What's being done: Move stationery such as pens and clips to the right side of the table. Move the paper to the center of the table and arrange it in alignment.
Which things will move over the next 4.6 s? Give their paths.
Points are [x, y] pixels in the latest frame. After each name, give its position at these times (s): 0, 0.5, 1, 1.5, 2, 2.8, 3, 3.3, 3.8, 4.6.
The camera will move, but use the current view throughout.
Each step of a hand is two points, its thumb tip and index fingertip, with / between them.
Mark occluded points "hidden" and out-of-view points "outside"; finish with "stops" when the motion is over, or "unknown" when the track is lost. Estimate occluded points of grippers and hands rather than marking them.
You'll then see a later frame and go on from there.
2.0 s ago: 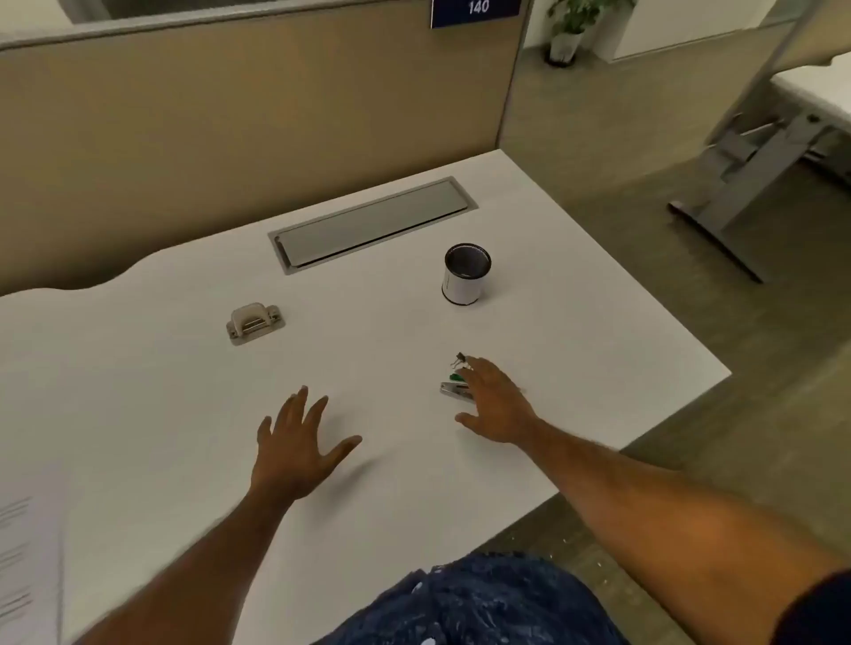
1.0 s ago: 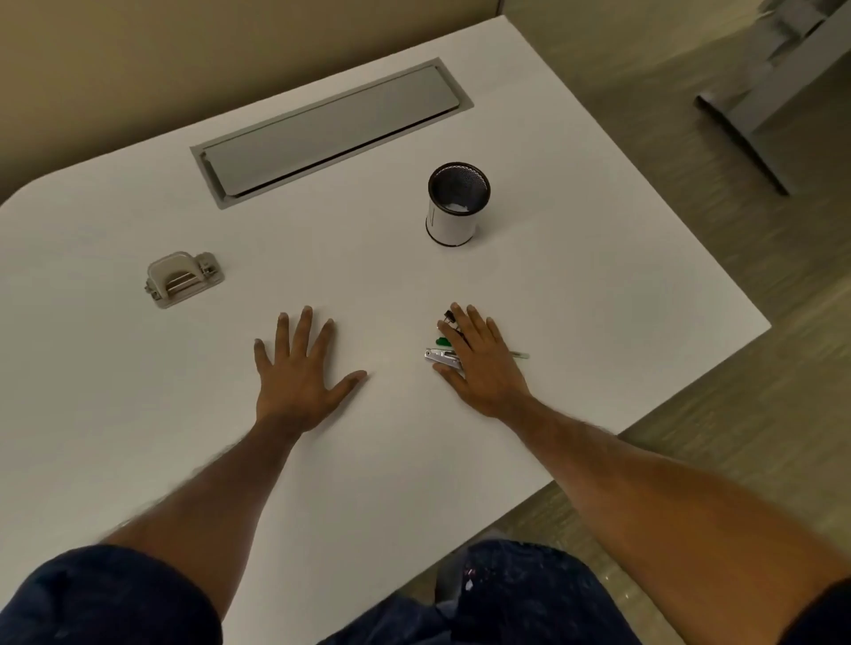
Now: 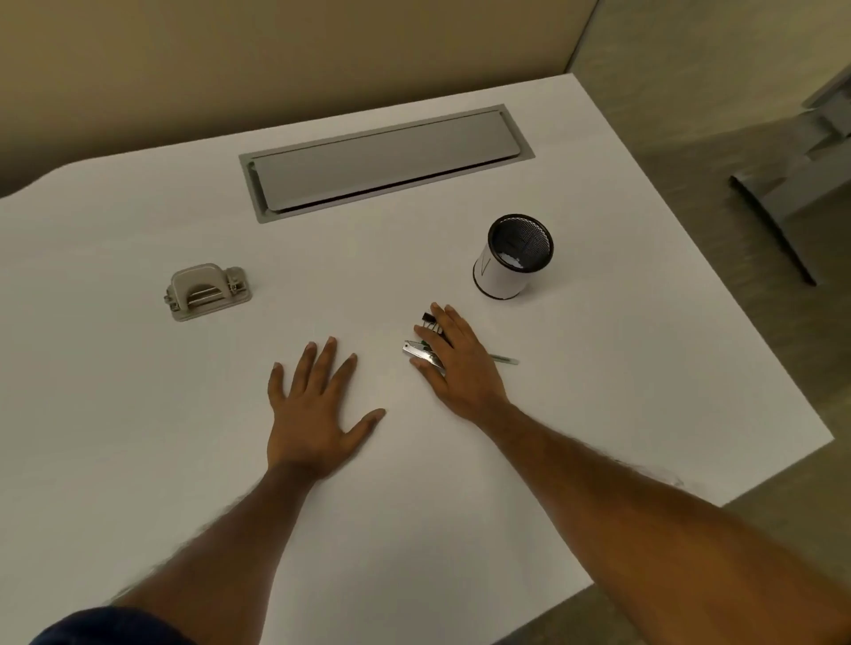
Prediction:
bunch of pens, clips and stapler: [428, 344] [373, 289] [353, 257] [360, 258] [371, 259] stops
left hand: [377, 406]/[351, 356] [372, 401]/[351, 355] [372, 400]/[351, 355] [371, 401]/[351, 355] [339, 418]/[321, 361] [152, 593]/[134, 516] [104, 626]/[96, 548] outside/[5, 606] outside outside
right hand: [417, 357]/[421, 328] [363, 299]/[369, 274] [343, 268]/[349, 247] [353, 292]/[364, 252] [363, 333]/[372, 284] [267, 500]/[284, 418] [213, 543]/[245, 445] [126, 559]/[134, 480] outside outside

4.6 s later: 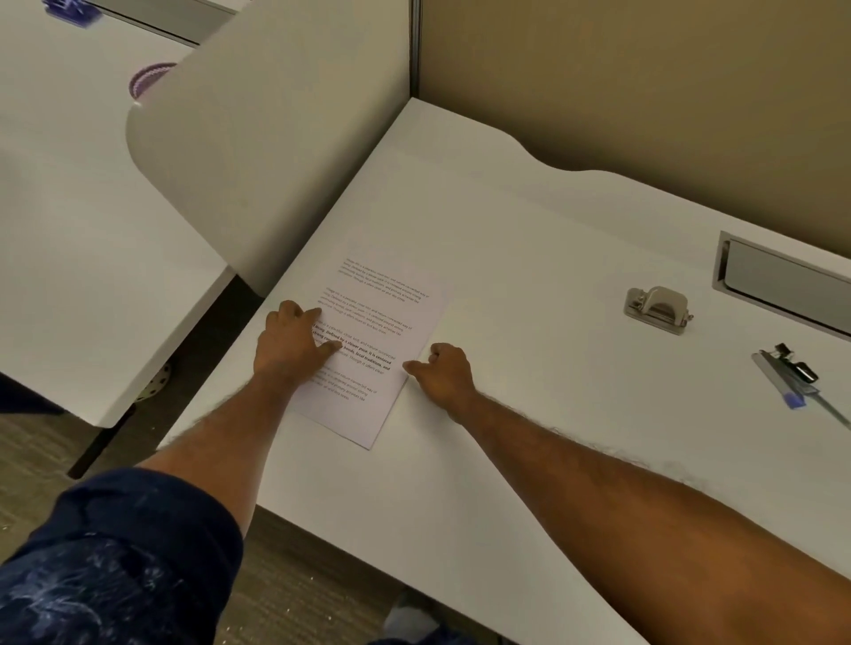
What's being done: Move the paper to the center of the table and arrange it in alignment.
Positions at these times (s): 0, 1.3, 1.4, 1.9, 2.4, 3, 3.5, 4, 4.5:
stack of printed paper: [362, 339] [367, 342] [367, 345] [404, 354] [460, 369] [525, 414] [555, 411] [587, 394] [582, 396]
left hand: [342, 343]/[316, 309] [336, 335]/[314, 308] [326, 328]/[309, 305] [368, 312]/[359, 300] [442, 332]/[450, 340] [553, 362]/[554, 364] [607, 358]/[598, 364] [583, 326]/[585, 341] [589, 329]/[593, 330]
right hand: [402, 364]/[425, 361] [410, 353]/[409, 347] [416, 355]/[413, 345] [467, 367]/[466, 359] [547, 385]/[542, 378] [669, 365]/[676, 359] [715, 401]/[705, 390] [734, 414]/[718, 403] [721, 415]/[711, 411]

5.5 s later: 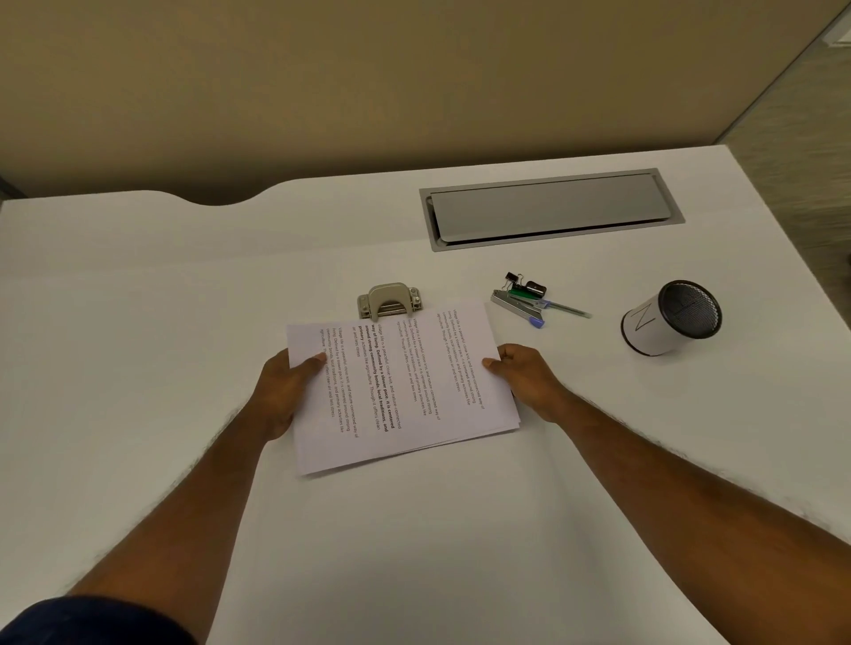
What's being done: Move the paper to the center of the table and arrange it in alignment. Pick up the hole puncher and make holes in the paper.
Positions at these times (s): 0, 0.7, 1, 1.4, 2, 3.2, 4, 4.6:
stack of printed paper: [400, 383] [395, 370] [393, 369] [396, 369] [397, 373] [383, 374] [388, 373] [398, 377]
left hand: [322, 356]/[325, 350] [317, 341]/[317, 335] [317, 341]/[320, 334] [317, 342]/[321, 335] [314, 343]/[319, 339] [315, 340]/[313, 337] [314, 341]/[313, 338] [317, 346]/[316, 343]
right hand: [484, 359]/[485, 366] [479, 345]/[479, 346] [480, 346]/[479, 348] [482, 341]/[482, 343] [404, 285]/[406, 283] [353, 267]/[349, 237] [346, 266]/[356, 254] [449, 307]/[453, 291]

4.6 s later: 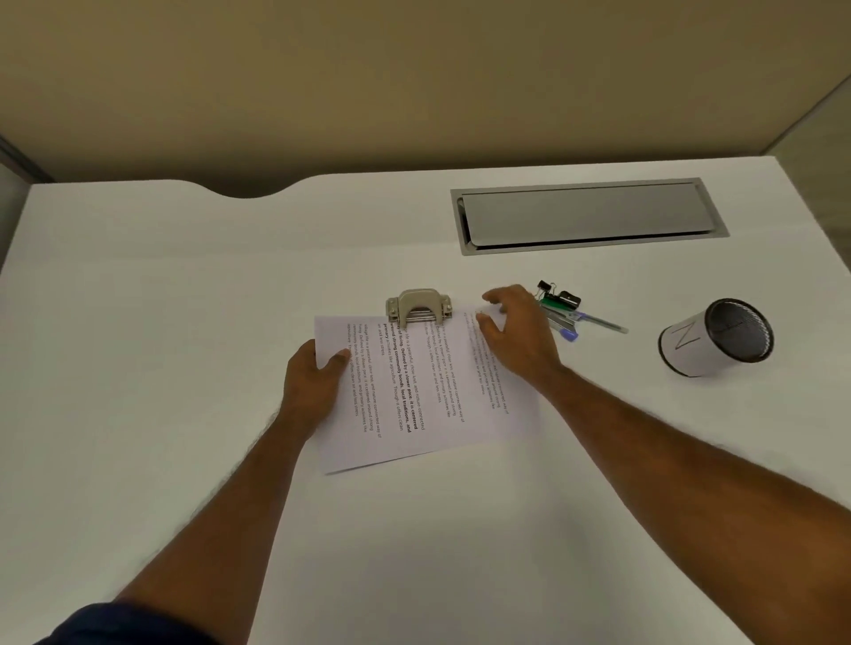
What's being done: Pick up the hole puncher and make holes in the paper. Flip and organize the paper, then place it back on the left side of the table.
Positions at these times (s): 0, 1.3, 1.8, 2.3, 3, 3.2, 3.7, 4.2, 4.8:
stack of printed paper: [423, 384] [417, 442] [424, 446] [450, 453] [468, 469] [463, 464] [480, 411] [500, 392] [497, 458]
left hand: [341, 349]/[339, 345] [331, 416]/[336, 410] [340, 440]/[343, 429] [365, 465]/[361, 447] [397, 438]/[406, 448] [397, 445]/[409, 448] [408, 436]/[412, 423] [428, 442]/[413, 408] [427, 455]/[407, 422]
right hand: [480, 314]/[484, 297] [527, 426]/[532, 444] [470, 520]/[460, 535] [489, 491]/[488, 466] [526, 480]/[518, 458] [523, 471]/[515, 446] [544, 421]/[547, 398] [554, 416]/[588, 369] [569, 417]/[604, 380]

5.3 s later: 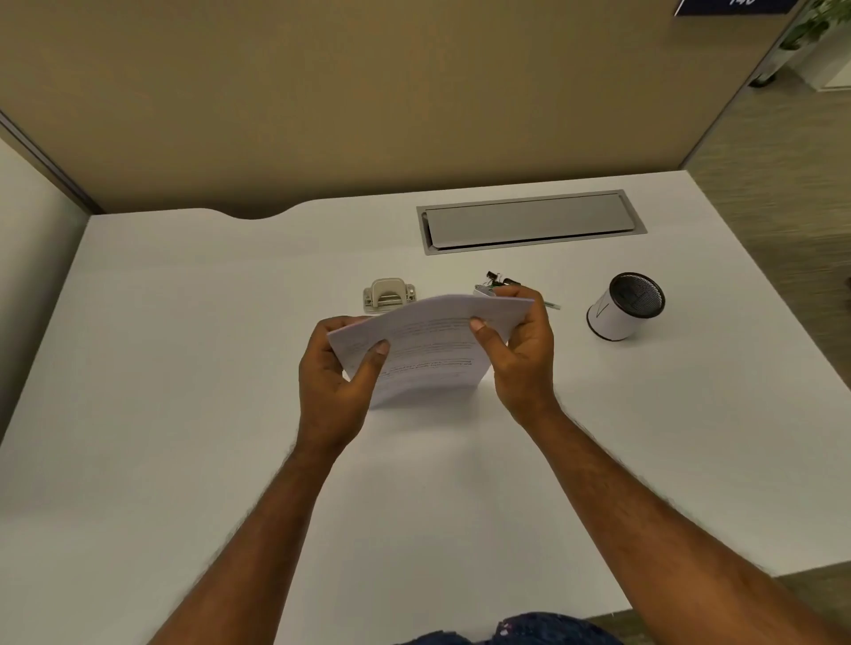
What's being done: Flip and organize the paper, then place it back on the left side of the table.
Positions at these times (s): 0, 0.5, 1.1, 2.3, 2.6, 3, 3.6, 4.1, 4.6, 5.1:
stack of printed paper: [428, 346] [419, 321] [397, 279] [434, 355] [432, 346] [431, 340] [437, 298] [430, 311] [412, 355] [320, 389]
left hand: [380, 343]/[365, 322] [360, 322]/[358, 308] [332, 327]/[321, 290] [360, 388]/[355, 371] [353, 366]/[348, 356] [348, 347]/[348, 342] [378, 350]/[363, 334] [376, 338]/[390, 320] [344, 367]/[357, 354] [234, 421]/[243, 407]
right hand: [476, 319]/[494, 292] [500, 366]/[536, 338] [494, 346]/[495, 324] [497, 356]/[502, 337] [508, 338]/[514, 323] [514, 328]/[513, 319] [548, 333]/[546, 315] [527, 359]/[529, 346] [474, 365]/[465, 352] [374, 396]/[365, 389]

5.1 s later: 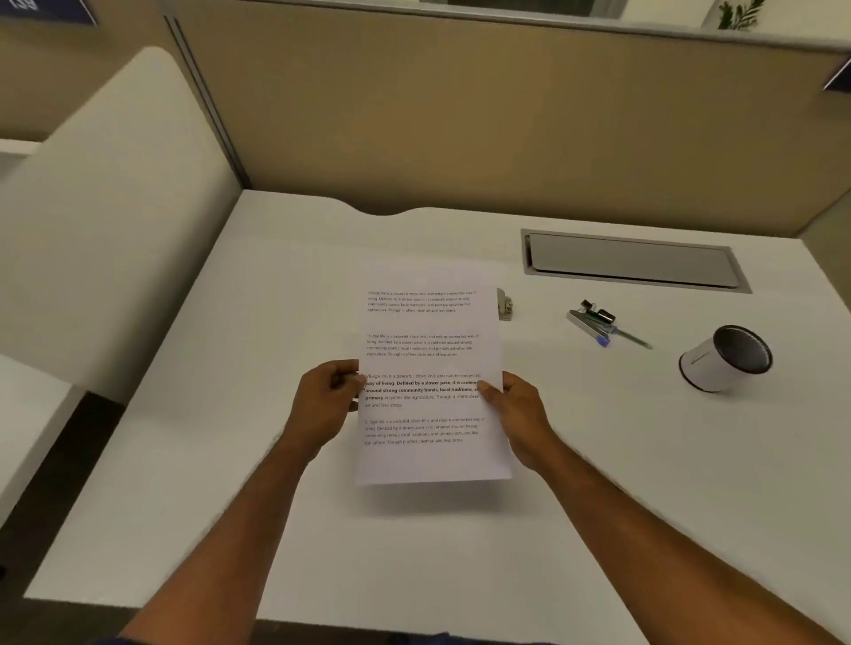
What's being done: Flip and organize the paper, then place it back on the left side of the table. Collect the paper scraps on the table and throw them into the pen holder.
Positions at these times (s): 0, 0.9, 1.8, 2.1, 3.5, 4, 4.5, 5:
stack of printed paper: [429, 370] [272, 406] [273, 418] stops
left hand: [358, 379]/[364, 369] [205, 396]/[204, 387] [209, 412]/[204, 401] [256, 409]/[251, 392] [487, 439]/[457, 384] [490, 459]/[455, 395] stops
right hand: [480, 385]/[472, 377] [316, 409]/[315, 411] [336, 427]/[350, 428] [363, 422]/[372, 417] [566, 436]/[598, 407] [513, 441]/[549, 404] [517, 406]/[536, 364] [498, 474]/[494, 414]

